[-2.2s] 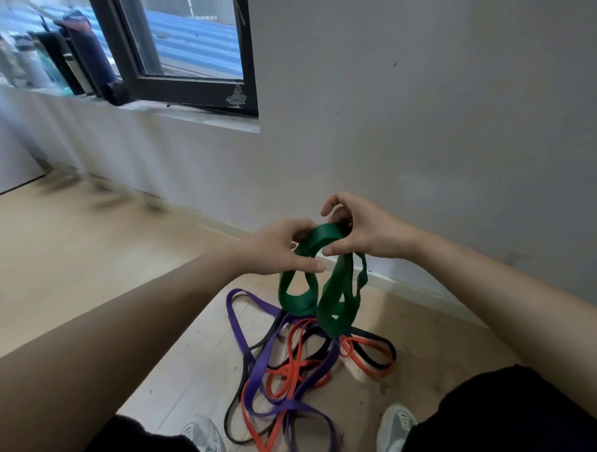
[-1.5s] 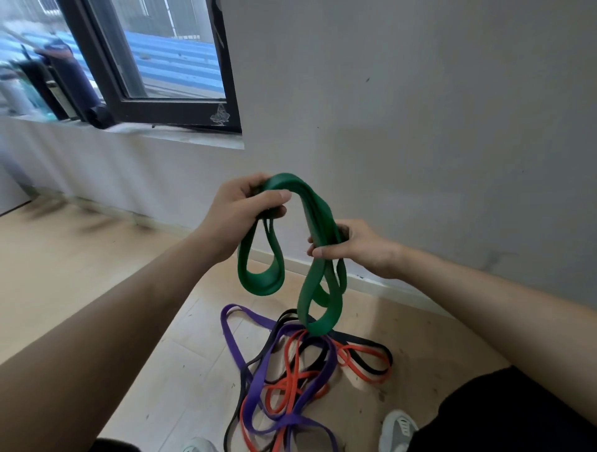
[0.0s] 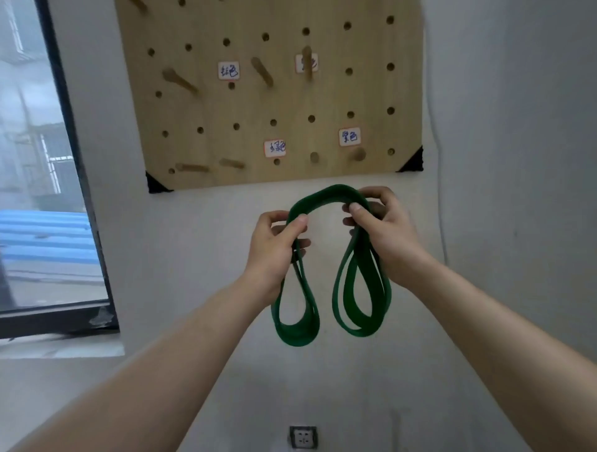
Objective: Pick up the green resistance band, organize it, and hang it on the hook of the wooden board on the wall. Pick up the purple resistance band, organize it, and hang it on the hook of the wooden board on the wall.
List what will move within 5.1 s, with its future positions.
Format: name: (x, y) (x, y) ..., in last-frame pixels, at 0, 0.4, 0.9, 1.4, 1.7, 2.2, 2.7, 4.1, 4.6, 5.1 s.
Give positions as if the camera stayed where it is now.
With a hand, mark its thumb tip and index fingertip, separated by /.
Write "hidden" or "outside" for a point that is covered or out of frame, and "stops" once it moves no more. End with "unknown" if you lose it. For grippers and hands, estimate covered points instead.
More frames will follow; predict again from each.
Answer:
green resistance band: (332, 194) (377, 126) (371, 142) (374, 160) (323, 306) stops
left hand: (302, 215)/(292, 215) (342, 160)/(338, 166) (344, 160)/(336, 165) (332, 195)/(326, 183) (299, 256)/(300, 249) outside outside outside outside outside
right hand: (352, 205)/(354, 196) (388, 139)/(392, 132) (377, 153)/(380, 149) (374, 200)/(382, 176) (353, 249)/(356, 230) outside outside outside (214, 431)/(215, 409) outside

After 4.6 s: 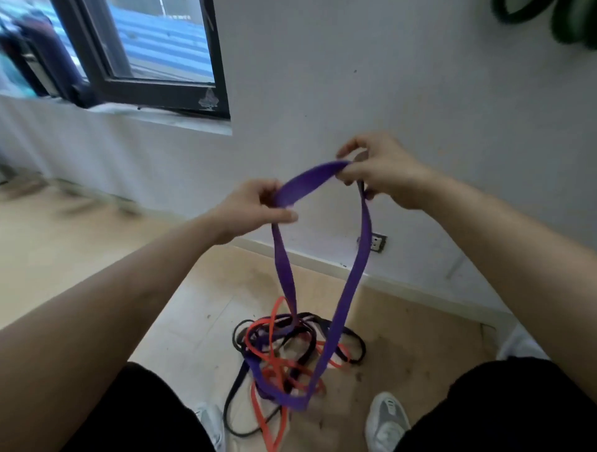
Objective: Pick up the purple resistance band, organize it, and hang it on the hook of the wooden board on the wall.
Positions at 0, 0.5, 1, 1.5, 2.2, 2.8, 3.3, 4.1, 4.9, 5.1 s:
purple resistance band: (312, 179) (304, 210) (283, 223) (287, 212) (336, 199) (293, 216) (306, 205) (331, 191) (315, 174) (319, 193)
left hand: (294, 220)/(289, 212) (287, 226)/(292, 217) (284, 242)/(280, 233) (316, 231)/(321, 213) (331, 225)/(335, 213) (292, 197)/(304, 192) (307, 216)/(315, 212) (328, 233)/(331, 212) (317, 202)/(321, 186) (304, 208)/(300, 205)
right hand: (338, 177)/(338, 163) (323, 241)/(329, 229) (321, 226)/(326, 218) (318, 180)/(314, 169) (394, 144)/(389, 140) (346, 222)/(342, 200) (321, 222)/(323, 219) (381, 155)/(375, 147) (375, 204)/(378, 201) (379, 196)/(378, 189)

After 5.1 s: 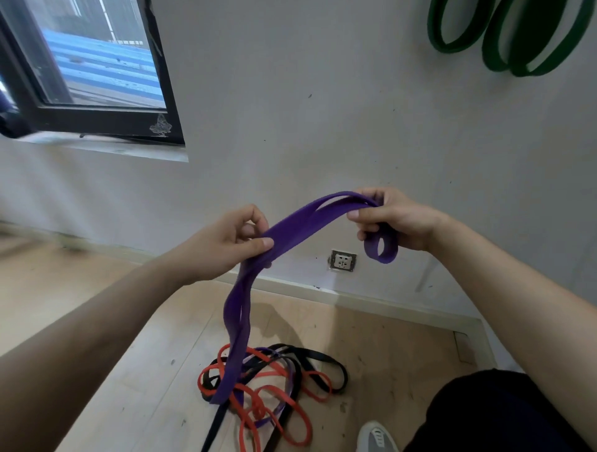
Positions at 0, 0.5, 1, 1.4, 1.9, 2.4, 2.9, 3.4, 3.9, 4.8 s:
purple resistance band: (278, 237) (299, 254) (303, 234) (279, 223) (261, 245) (289, 242) (258, 213) (263, 181) (243, 175) (272, 255)
left hand: (268, 241)/(263, 237) (304, 262)/(289, 240) (313, 246)/(312, 236) (294, 231)/(298, 213) (293, 214)/(292, 187) (287, 291)/(287, 278) (238, 217)/(237, 189) (254, 195)/(251, 170) (230, 186)/(228, 161) (228, 306)/(233, 283)
right hand: (345, 221)/(343, 214) (336, 183)/(342, 183) (360, 178)/(357, 177) (364, 242)/(361, 238) (289, 220)/(288, 216) (331, 174)/(333, 184) (331, 248)/(343, 257) (311, 273)/(306, 262) (310, 253)/(303, 247) (318, 226)/(319, 233)

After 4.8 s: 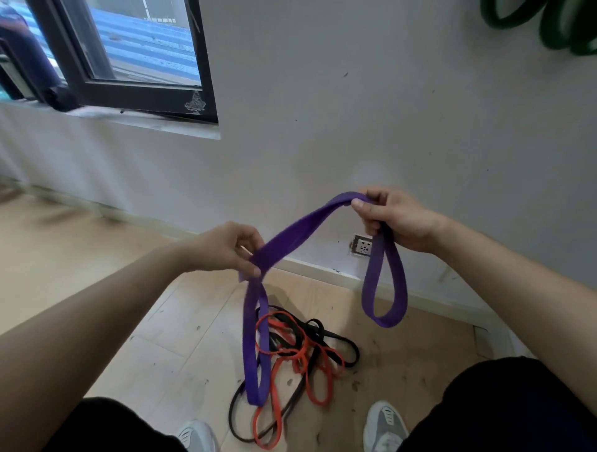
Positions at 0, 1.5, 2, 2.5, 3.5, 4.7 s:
purple resistance band: (300, 231) (312, 188) (297, 194) (340, 161) (318, 185) (337, 177)
left hand: (256, 276)/(261, 256) (299, 203)/(295, 195) (313, 197)/(313, 194) (314, 265)/(307, 252) (319, 189)/(318, 184) (299, 196)/(307, 177)
right hand: (347, 205)/(347, 212) (377, 215)/(365, 212) (315, 217)/(312, 205) (375, 136)/(370, 131) (352, 277)/(349, 269) (371, 193)/(368, 188)

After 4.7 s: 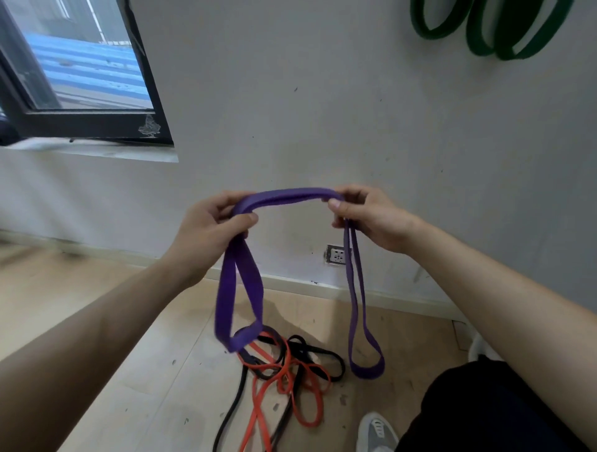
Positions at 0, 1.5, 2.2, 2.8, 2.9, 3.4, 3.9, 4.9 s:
purple resistance band: (291, 195) (288, 209) (329, 169) (328, 186) (329, 191) (312, 214) (295, 245) (275, 199)
left hand: (254, 218)/(259, 198) (270, 216)/(278, 190) (257, 305)/(268, 285) (205, 248)/(203, 230) (200, 253)/(202, 233) (246, 279)/(244, 250) (292, 267)/(287, 258) (214, 281)/(213, 274)
right hand: (327, 206)/(324, 202) (281, 223)/(283, 216) (330, 166)/(332, 171) (331, 188)/(334, 196) (330, 194)/(335, 203) (302, 223)/(304, 221) (288, 260)/(293, 250) (288, 208)/(285, 196)

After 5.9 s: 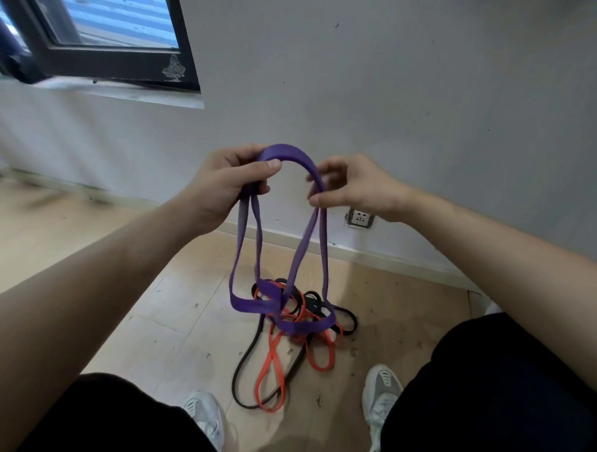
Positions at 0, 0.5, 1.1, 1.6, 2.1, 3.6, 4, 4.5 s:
purple resistance band: (285, 154) (297, 120) (321, 192) (326, 193) (309, 185) (333, 181) (327, 147) outside
left hand: (277, 166)/(286, 160) (279, 178)/(288, 165) (350, 227)/(331, 192) (332, 229)/(329, 210) (299, 208)/(298, 191) (305, 196)/(307, 184) (318, 153)/(321, 142) outside
right hand: (314, 204)/(312, 187) (311, 131)/(312, 108) (324, 111)/(329, 93) (393, 85)/(393, 71) (415, 153)/(408, 136) (369, 198)/(366, 187) (341, 210)/(334, 195) (389, 20)/outside

